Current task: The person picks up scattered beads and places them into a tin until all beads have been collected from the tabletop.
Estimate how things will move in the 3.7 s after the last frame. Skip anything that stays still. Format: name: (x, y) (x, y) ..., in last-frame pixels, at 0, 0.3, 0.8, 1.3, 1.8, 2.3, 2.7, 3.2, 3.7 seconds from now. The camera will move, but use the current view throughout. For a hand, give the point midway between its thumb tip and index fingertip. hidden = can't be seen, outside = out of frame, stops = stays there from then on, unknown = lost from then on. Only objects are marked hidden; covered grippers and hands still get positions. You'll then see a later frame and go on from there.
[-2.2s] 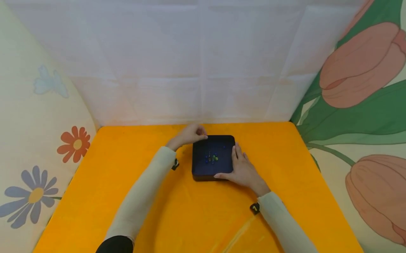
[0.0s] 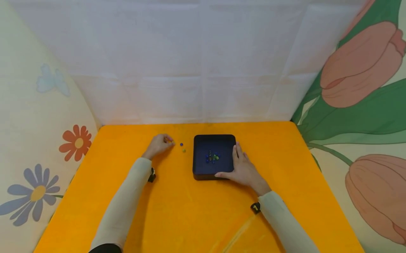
pale yellow glass bead: (174, 144) (174, 144) (174, 143) (173, 143) (176, 139) (183, 136) (188, 133) (196, 129) (204, 125)
left hand: (167, 143) (166, 142) (166, 142) (165, 142) (170, 139) (177, 137) (182, 135) (190, 131) (198, 127)

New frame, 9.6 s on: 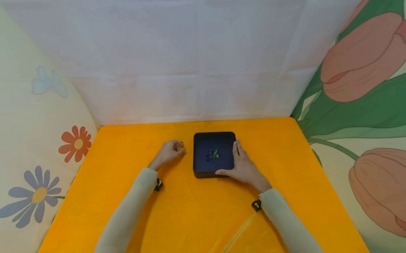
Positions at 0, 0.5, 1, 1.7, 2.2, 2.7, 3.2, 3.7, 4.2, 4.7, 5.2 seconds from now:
green glass bead: (184, 149) (184, 150) (184, 149) (184, 149) (184, 149) (185, 145) (188, 142) (194, 138) (204, 134) (213, 129) (221, 128)
left hand: (178, 149) (177, 150) (177, 151) (177, 151) (177, 149) (178, 144) (183, 141) (189, 137) (198, 133) (205, 129) (213, 128)

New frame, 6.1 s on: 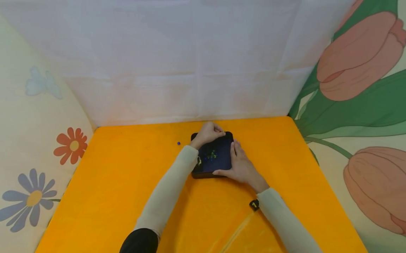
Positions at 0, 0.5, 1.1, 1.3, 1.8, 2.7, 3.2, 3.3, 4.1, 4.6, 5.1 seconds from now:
green glass bead: (225, 133) (218, 157) stops
left hand: (218, 134) (218, 134) (214, 130) (210, 130) (193, 132) (176, 141) (174, 142) stops

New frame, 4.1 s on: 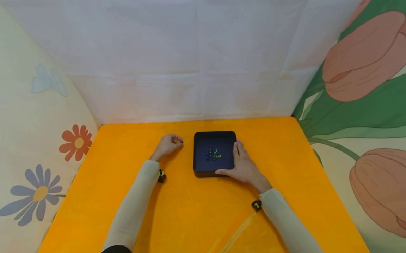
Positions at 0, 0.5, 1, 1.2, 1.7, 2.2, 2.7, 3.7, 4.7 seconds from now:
dark blue glass bead: (182, 142) (182, 142) (182, 142) (181, 142) (182, 142) (185, 133) (191, 131) (206, 129) (220, 127)
left hand: (176, 143) (176, 143) (175, 144) (176, 144) (176, 143) (179, 135) (185, 132) (200, 130) (214, 129)

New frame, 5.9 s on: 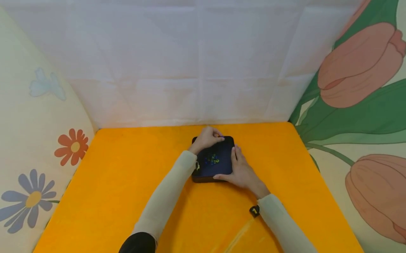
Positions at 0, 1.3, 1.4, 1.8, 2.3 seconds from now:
left hand: (217, 138) (213, 136) (212, 136) (207, 136) (194, 137)

